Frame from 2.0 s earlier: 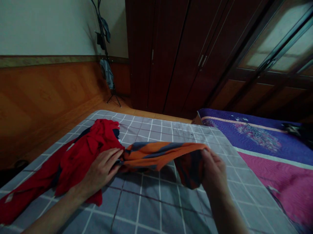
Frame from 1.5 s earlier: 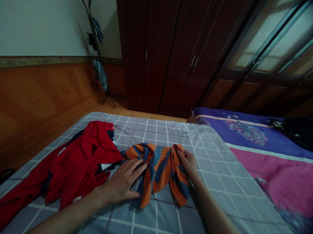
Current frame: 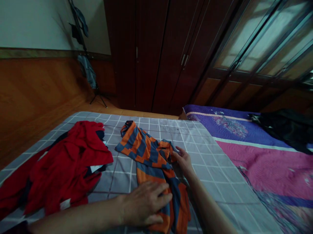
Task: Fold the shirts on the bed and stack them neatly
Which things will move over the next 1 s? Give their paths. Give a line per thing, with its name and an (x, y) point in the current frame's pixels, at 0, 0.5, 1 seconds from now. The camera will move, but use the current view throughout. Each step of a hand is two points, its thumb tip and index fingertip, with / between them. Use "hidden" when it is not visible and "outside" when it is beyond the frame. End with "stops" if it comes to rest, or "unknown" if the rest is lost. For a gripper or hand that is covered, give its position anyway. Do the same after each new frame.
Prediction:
orange and blue striped T-shirt: (153, 162) (143, 148) (140, 142)
left hand: (162, 216)/(169, 196) (99, 149)/(102, 148) (120, 165)/(125, 154)
right hand: (173, 152)/(174, 148) (189, 149)/(188, 146) (175, 155)/(177, 146)

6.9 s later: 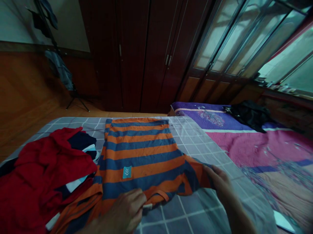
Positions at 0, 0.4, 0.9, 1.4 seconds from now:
orange and blue striped T-shirt: (142, 162) (144, 170) (140, 167) (141, 167)
left hand: (138, 206)/(144, 209) (143, 225)/(147, 233) outside (152, 231)/outside
right hand: (203, 166)/(202, 170) (211, 178)/(210, 175) (179, 190)/(170, 179) (205, 203)/(200, 197)

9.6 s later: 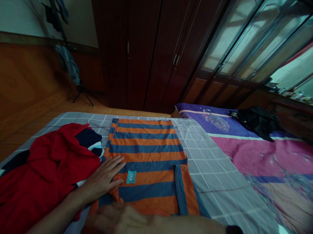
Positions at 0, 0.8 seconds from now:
right hand: outside/(94, 231) (200, 212)/(196, 202)

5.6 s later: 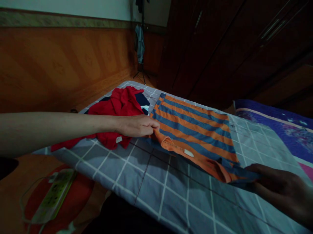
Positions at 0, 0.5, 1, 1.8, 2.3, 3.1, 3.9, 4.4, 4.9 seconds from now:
orange and blue striped T-shirt: (192, 138) (190, 153) (195, 131) (183, 128) (180, 128) (180, 128) (180, 128) (184, 126) (184, 126)
right hand: (248, 181)/(243, 176) outside/(270, 225) (260, 150)/(251, 154) (226, 121)/(224, 124) (228, 122)/(228, 124) (227, 126)/(228, 132) (228, 126)/(230, 132) (194, 119)/(200, 111) (204, 122)/(214, 115)

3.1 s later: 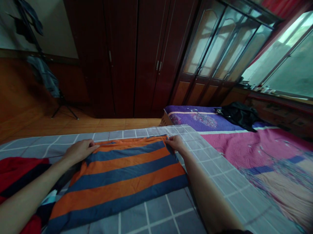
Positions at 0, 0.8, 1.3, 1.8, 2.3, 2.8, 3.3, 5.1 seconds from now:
left hand: (99, 145)/(93, 150) (99, 144)/(97, 147) (122, 160)/(126, 152) (120, 163)/(124, 148) (97, 148)/(88, 153) (93, 147)/(94, 143) (114, 158)/(117, 145) (75, 213)/(95, 207)
right hand: (165, 140)/(168, 145) (166, 141)/(169, 145) (134, 157)/(137, 142) (147, 149)/(152, 136) (164, 140)/(168, 143) (167, 140)/(168, 142) (143, 153)/(149, 141) (169, 174)/(169, 160)

